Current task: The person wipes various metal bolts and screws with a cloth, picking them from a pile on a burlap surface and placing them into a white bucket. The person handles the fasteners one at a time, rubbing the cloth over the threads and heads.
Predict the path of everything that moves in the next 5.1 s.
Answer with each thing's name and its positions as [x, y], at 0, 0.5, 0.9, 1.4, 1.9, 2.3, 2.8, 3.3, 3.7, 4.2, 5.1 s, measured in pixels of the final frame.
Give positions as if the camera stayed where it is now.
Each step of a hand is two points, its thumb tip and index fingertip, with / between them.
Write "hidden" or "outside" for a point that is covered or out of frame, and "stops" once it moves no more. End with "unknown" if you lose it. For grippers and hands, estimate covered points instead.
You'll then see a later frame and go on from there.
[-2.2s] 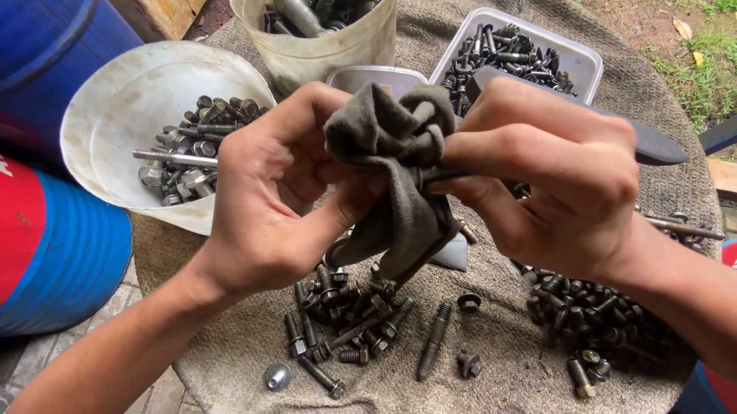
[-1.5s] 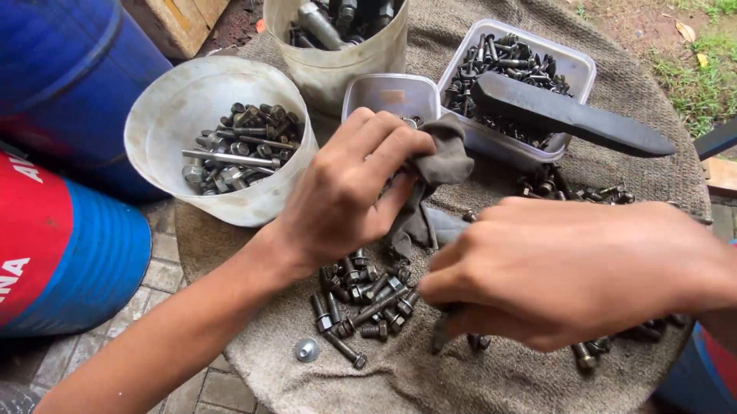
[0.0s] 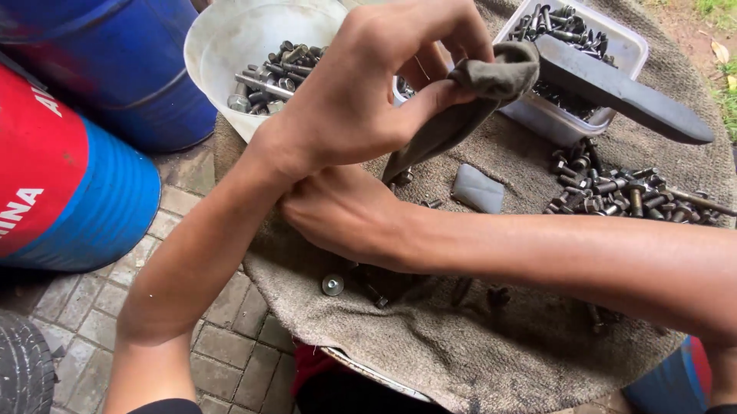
dark grey cloth: [472, 98] [474, 93] [475, 89] [507, 72] [479, 111] [493, 103] [478, 114] [482, 123] [484, 131] [477, 136] [488, 123]
dark flanged hex bolt: hidden hidden outside [524, 40] [511, 85] hidden hidden hidden hidden hidden hidden
left hand: [459, 84]/[477, 66] [460, 111]/[493, 91] [455, 71]/[473, 40] [490, 86]/[492, 38] [484, 91]/[473, 60] [499, 105]/[477, 53] [484, 84]/[471, 61] [485, 99]/[481, 82] [472, 78]/[489, 66] [468, 86]/[494, 77] [491, 90]/[502, 75]
right hand: [303, 183]/[315, 201] [321, 188]/[329, 184] outside [542, 72]/[548, 56] [522, 90]/[527, 75] [518, 86]/[526, 95] [530, 79]/[521, 101] [512, 98]/[509, 111] [516, 76]/[483, 56] [513, 74]/[519, 77] [517, 82]/[517, 67]

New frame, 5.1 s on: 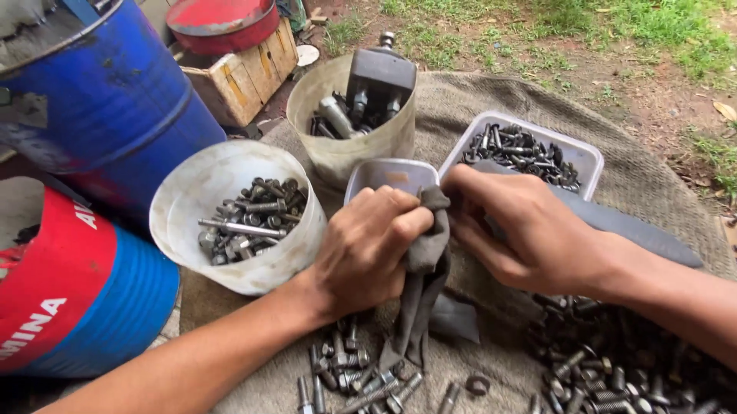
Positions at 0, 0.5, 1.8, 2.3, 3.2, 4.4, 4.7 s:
dark grey cloth: [423, 265] [420, 311] [346, 230] [429, 147] [420, 194] [417, 177] [409, 179]
dark flanged hex bolt: hidden hidden hidden [467, 142] [438, 173] [434, 144] [433, 140]
left hand: [422, 230]/[428, 219] [405, 336]/[400, 318] [326, 221]/[318, 197] [411, 173]/[409, 119] [399, 184]/[393, 152] [409, 157]/[395, 129] [400, 156]/[389, 130]
right hand: [448, 221]/[447, 206] [444, 282]/[476, 276] [435, 305]/[437, 280] [468, 153]/[480, 117] [453, 177]/[436, 154] [440, 143]/[434, 131] [436, 143]/[436, 122]

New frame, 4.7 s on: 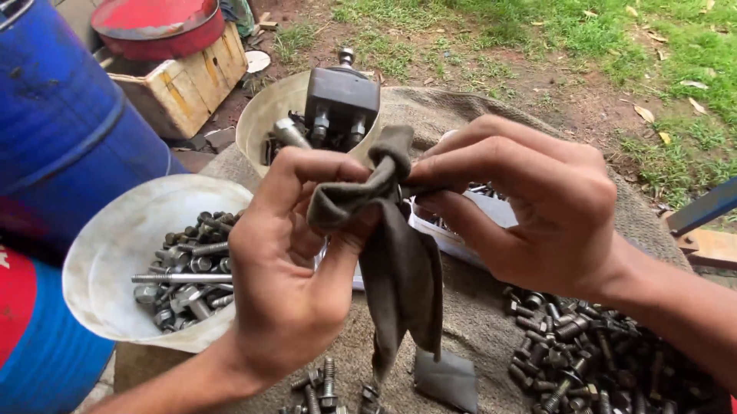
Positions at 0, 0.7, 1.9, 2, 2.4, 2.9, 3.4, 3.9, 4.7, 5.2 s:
dark grey cloth: [389, 236] [389, 229] [399, 244] [405, 243] [381, 229] [391, 238] [387, 230] [395, 237] [388, 244] [386, 249]
dark flanged hex bolt: [415, 190] [408, 194] hidden hidden [408, 200] [417, 208] [412, 201] [419, 207] [424, 219] [312, 216]
left hand: [377, 208]/[363, 179] [388, 226]/[365, 208] [407, 244]/[395, 212] [412, 246]/[392, 206] [376, 222]/[368, 189] [379, 227]/[374, 200] [386, 226]/[373, 194] [384, 229]/[377, 200] [394, 219]/[386, 201] [408, 277]/[376, 203]
right hand: [417, 192]/[416, 169] [427, 192]/[414, 179] [439, 200]/[439, 191] [432, 197]/[437, 190] [435, 193]/[426, 178] [429, 213]/[425, 201] [439, 196]/[426, 185] [445, 208]/[436, 214] [449, 210]/[422, 192] [435, 212]/[443, 210]

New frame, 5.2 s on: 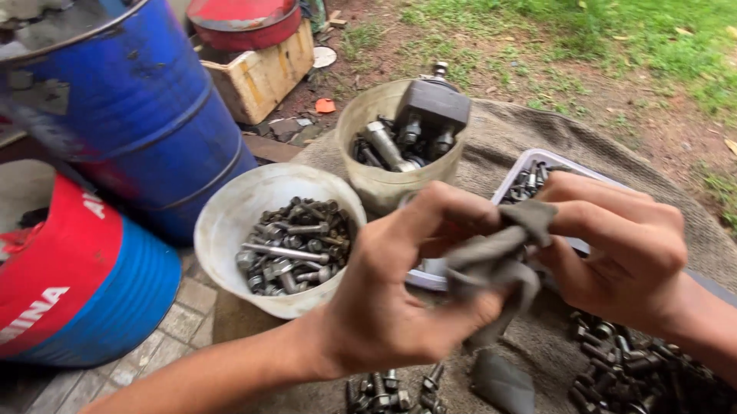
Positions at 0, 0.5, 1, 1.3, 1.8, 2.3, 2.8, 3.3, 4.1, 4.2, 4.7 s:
dark grey cloth: [497, 265] [441, 331] [446, 372] [440, 371] [439, 353] [458, 346] [586, 270] [491, 236] [498, 224] [503, 228] [509, 226]
dark flanged hex bolt: [435, 226] [336, 210] [387, 303] [387, 303] [349, 244] [316, 255] stops
dark flanged hex bolt: hidden hidden hidden hidden hidden hidden hidden [573, 254] [544, 218] [553, 215] [548, 229]
left hand: [516, 292]/[494, 223] [422, 346]/[431, 307] outside outside outside [417, 349]/[454, 327] [541, 272]/[566, 252] [481, 217]/[499, 196] [488, 227]/[487, 205] [496, 234]/[492, 211] [508, 249]/[506, 206]
right hand: [535, 236]/[537, 234] [341, 232]/[339, 218] [402, 277]/[423, 273] [400, 305]/[377, 283] [345, 282]/[341, 248] unknown

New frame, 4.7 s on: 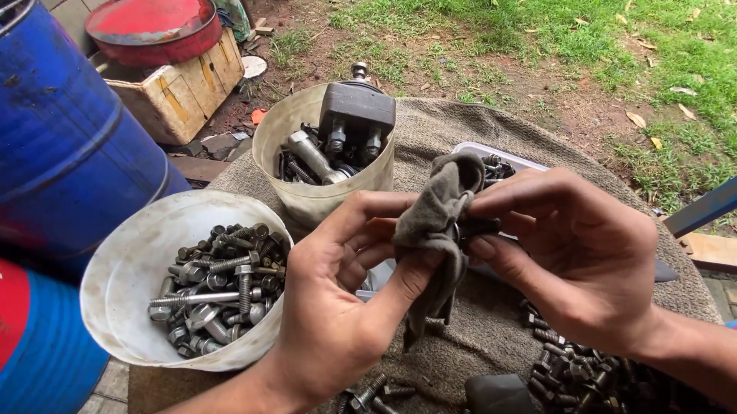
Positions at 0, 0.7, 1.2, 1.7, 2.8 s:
dark grey cloth: [438, 230] [438, 246] [453, 262] [438, 252] [452, 258]
dark flanged hex bolt: [478, 227] [473, 231] [476, 235] [479, 238] [480, 250]
left hand: [440, 256]/[433, 208] [438, 258]/[418, 235] [451, 268]/[445, 246] [443, 267]/[421, 236] [454, 275]/[445, 243]
right hand: [479, 252]/[481, 208] [486, 249]/[483, 219] [492, 239]/[491, 233] [485, 238]/[478, 225] [495, 249]/[494, 253]

